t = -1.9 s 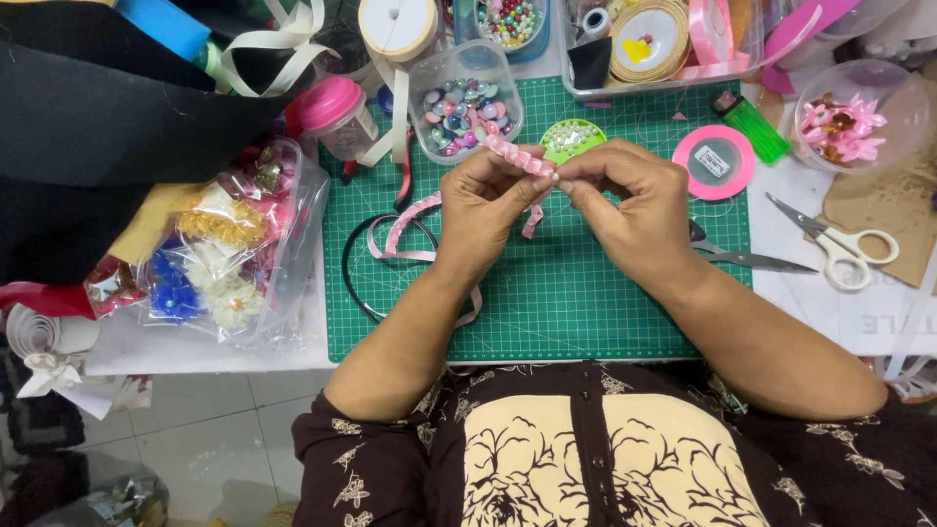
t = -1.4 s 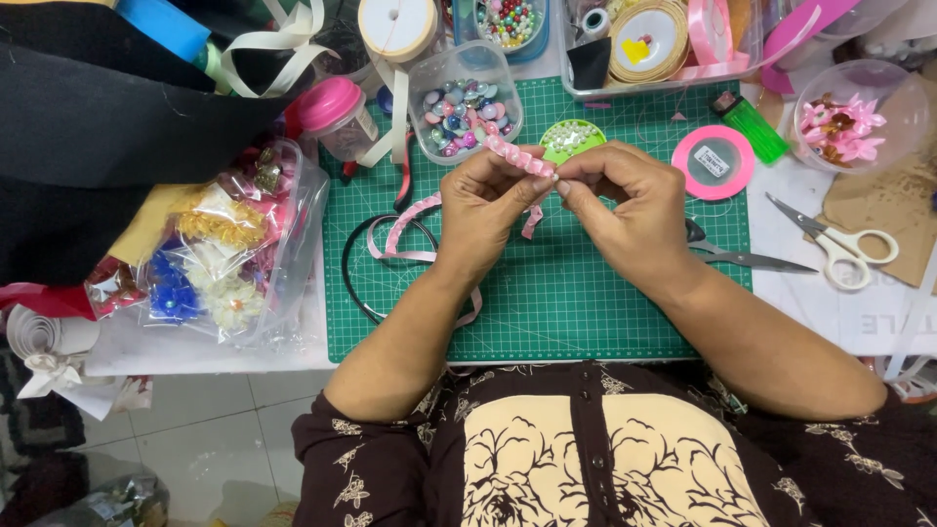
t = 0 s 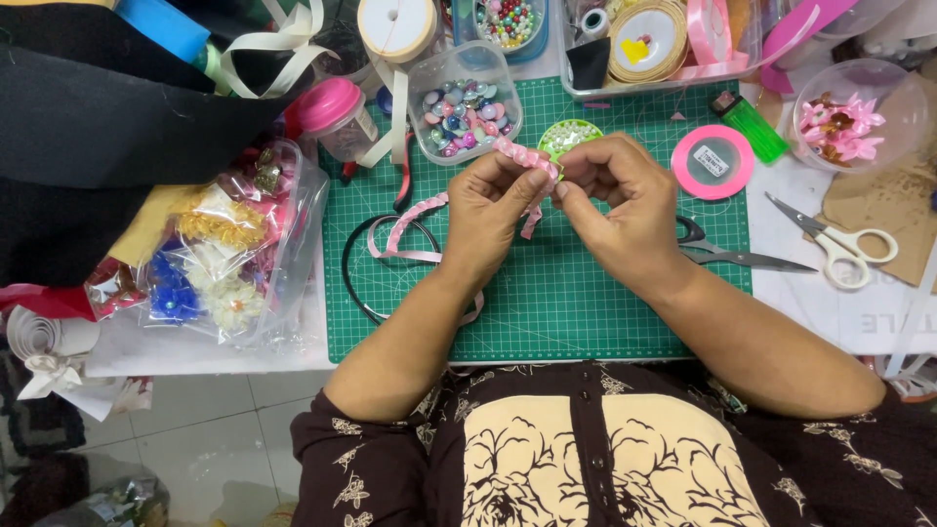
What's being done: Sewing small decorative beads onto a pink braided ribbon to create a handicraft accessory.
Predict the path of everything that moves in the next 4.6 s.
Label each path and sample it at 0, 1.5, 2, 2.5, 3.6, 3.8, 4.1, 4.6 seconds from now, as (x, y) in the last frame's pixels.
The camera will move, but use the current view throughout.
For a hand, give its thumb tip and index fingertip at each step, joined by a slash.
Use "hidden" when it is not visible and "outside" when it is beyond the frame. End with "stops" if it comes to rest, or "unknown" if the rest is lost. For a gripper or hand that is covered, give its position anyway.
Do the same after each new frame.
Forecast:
pink braided ribbon: (530, 158) (560, 203) (550, 204) (537, 202) (548, 203) stops
sewing needle with white thread: (559, 177) (753, 54) hidden hidden (771, 62) (788, 54) (833, 39) (880, 24)
left hand: (551, 167)/(551, 160) (559, 207)/(581, 186) (549, 201)/(570, 185) (539, 189)/(556, 176) (550, 201)/(569, 174) stops
right hand: (564, 179)/(562, 164) (750, 54)/(746, 59) unknown

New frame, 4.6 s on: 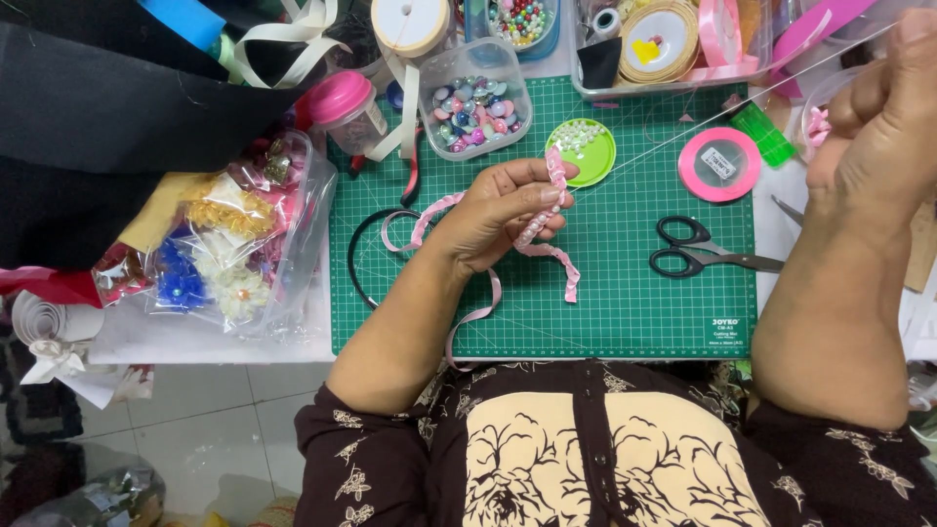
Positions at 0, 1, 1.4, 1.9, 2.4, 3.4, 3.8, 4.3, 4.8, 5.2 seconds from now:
pink braided ribbon: (556, 199) (518, 167) (524, 168) (529, 168) (528, 169) (528, 169) (527, 167) (539, 164) (548, 165) (550, 161)
sewing needle with white thread: (893, 26) (891, 69) (707, 117) (591, 136) (587, 138) (580, 142) (574, 140) (582, 147) (567, 171) (567, 169)
small white pearl bead: hidden hidden hidden hidden hidden hidden hidden (585, 150) (569, 173) (567, 171)
left hand: (559, 196)/(577, 173) (516, 147)/(526, 131) (525, 156)/(527, 139) (523, 147)/(533, 141) (523, 148)/(532, 142) (526, 148)/(533, 141) (520, 145)/(528, 144) (532, 150)/(535, 141) (543, 158)/(545, 148) (552, 156)/(549, 146)
right hand: (908, 16)/(900, 89) (901, 78)/(917, 93) (737, 125)/(707, 131) (605, 136)/(592, 130) (599, 137)/(592, 131) (589, 145)/(585, 140) (591, 141)/(578, 136) (586, 155)/(578, 139) (570, 174)/(564, 154) (569, 170)/(565, 151)

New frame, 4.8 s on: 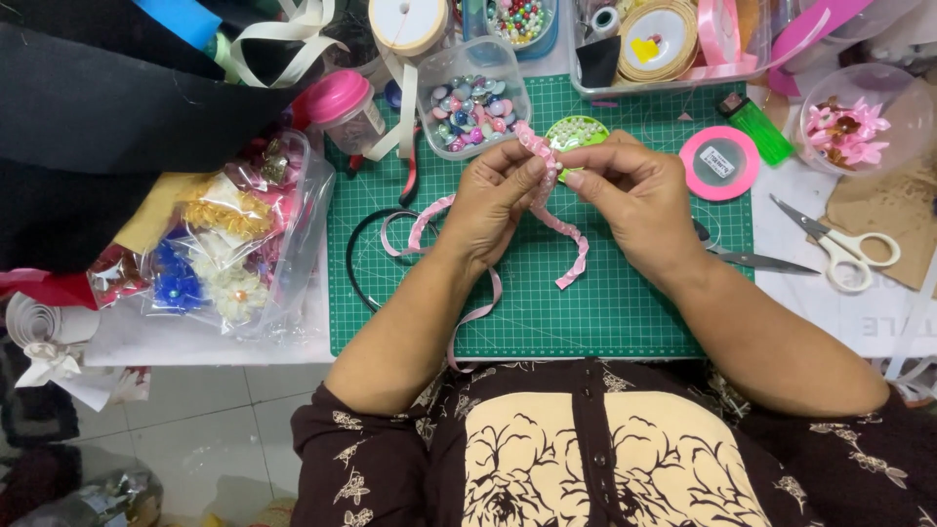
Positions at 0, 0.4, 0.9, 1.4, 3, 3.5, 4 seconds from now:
pink braided ribbon: (545, 164) (546, 160) (544, 157) (544, 156) (570, 189) (570, 202) (559, 199)
sewing needle with white thread: (564, 170) (563, 168) (560, 170) (561, 171) (584, 163) (766, 71) (713, 89)
left hand: (539, 157)/(541, 147) (548, 156)/(545, 145) (554, 158)/(545, 150) (560, 165)/(551, 161) (580, 206)/(575, 192) (568, 212)/(573, 208) (556, 201)/(563, 193)
right hand: (566, 173)/(561, 153) (566, 170)/(562, 150) (557, 176)/(561, 154) (558, 179)/(564, 161) (593, 151)/(584, 157) (858, 16)/(833, 31) (755, 61)/(739, 61)

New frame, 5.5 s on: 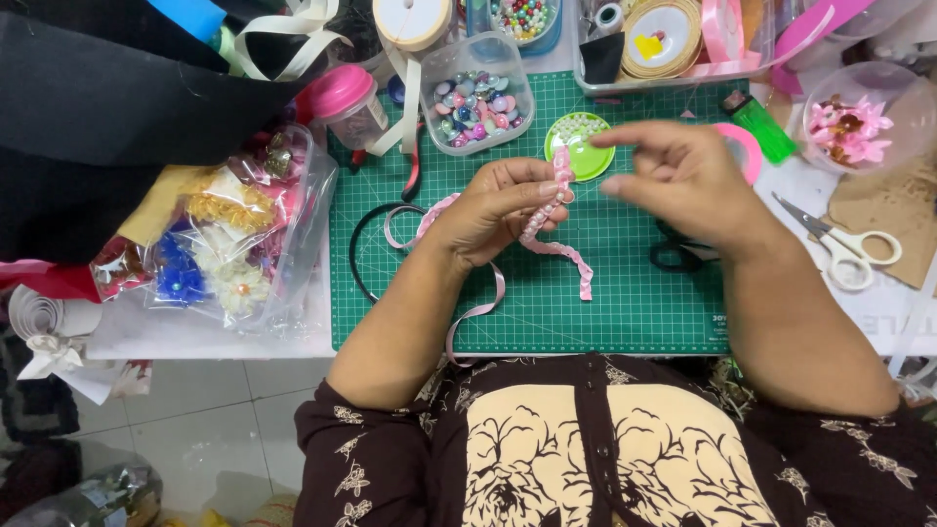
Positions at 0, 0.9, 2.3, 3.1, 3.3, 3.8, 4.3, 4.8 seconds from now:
pink braided ribbon: (561, 190) (560, 184) (538, 176) (539, 175) (538, 175) (540, 174) (544, 170) (549, 168)
sewing needle with white thread: (600, 161) (620, 155) (598, 141) (595, 142) (588, 143) (583, 140) (587, 144) (565, 167)
small white pearl bead: hidden hidden hidden hidden hidden hidden (590, 148) (567, 170)
left hand: (557, 192)/(565, 184) (548, 171)/(568, 181) (532, 144)/(548, 151) (533, 146)/(547, 152) (534, 145)/(547, 151) (537, 148)/(550, 148) stops
right hand: (608, 180)/(598, 140) (638, 149)/(633, 148) (612, 142)/(602, 141) (609, 147)/(599, 146) (605, 148)/(592, 145) (600, 144)/(586, 144) (591, 150)/(582, 133) (568, 174)/(561, 153)

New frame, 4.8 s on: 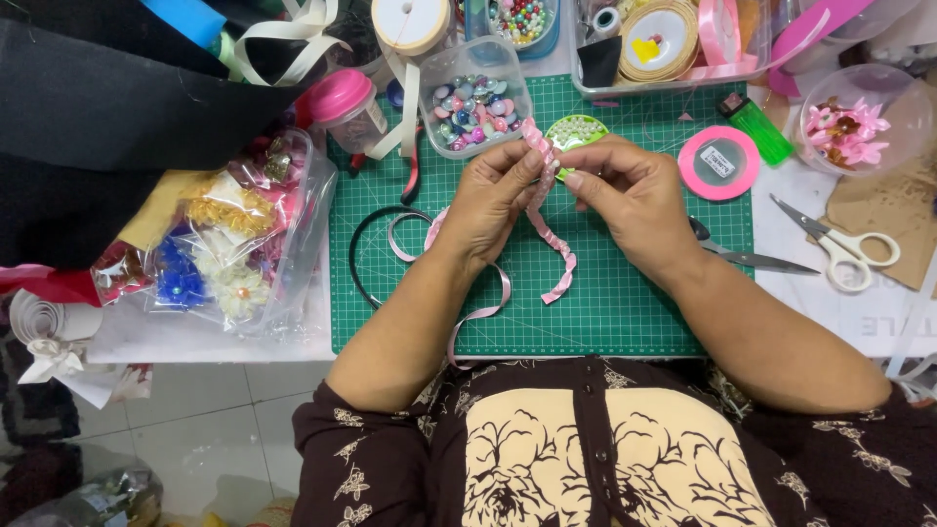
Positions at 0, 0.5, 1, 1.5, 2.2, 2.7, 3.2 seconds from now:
pink braided ribbon: (546, 171) (545, 171) (547, 165) (548, 161) (553, 159) (558, 156) (563, 170)
left hand: (540, 149)/(545, 148) (541, 150)/(545, 149) (549, 154)/(549, 155) (556, 154)/(555, 155) (563, 159)/(559, 161) (574, 165)/(571, 167) (580, 180)/(577, 178)
right hand: (565, 177)/(558, 157) (563, 174)/(557, 154) (561, 175)/(558, 162) (557, 179)/(561, 163) (564, 172)/(571, 153) (572, 175)/(575, 147) (576, 168)/(574, 161)

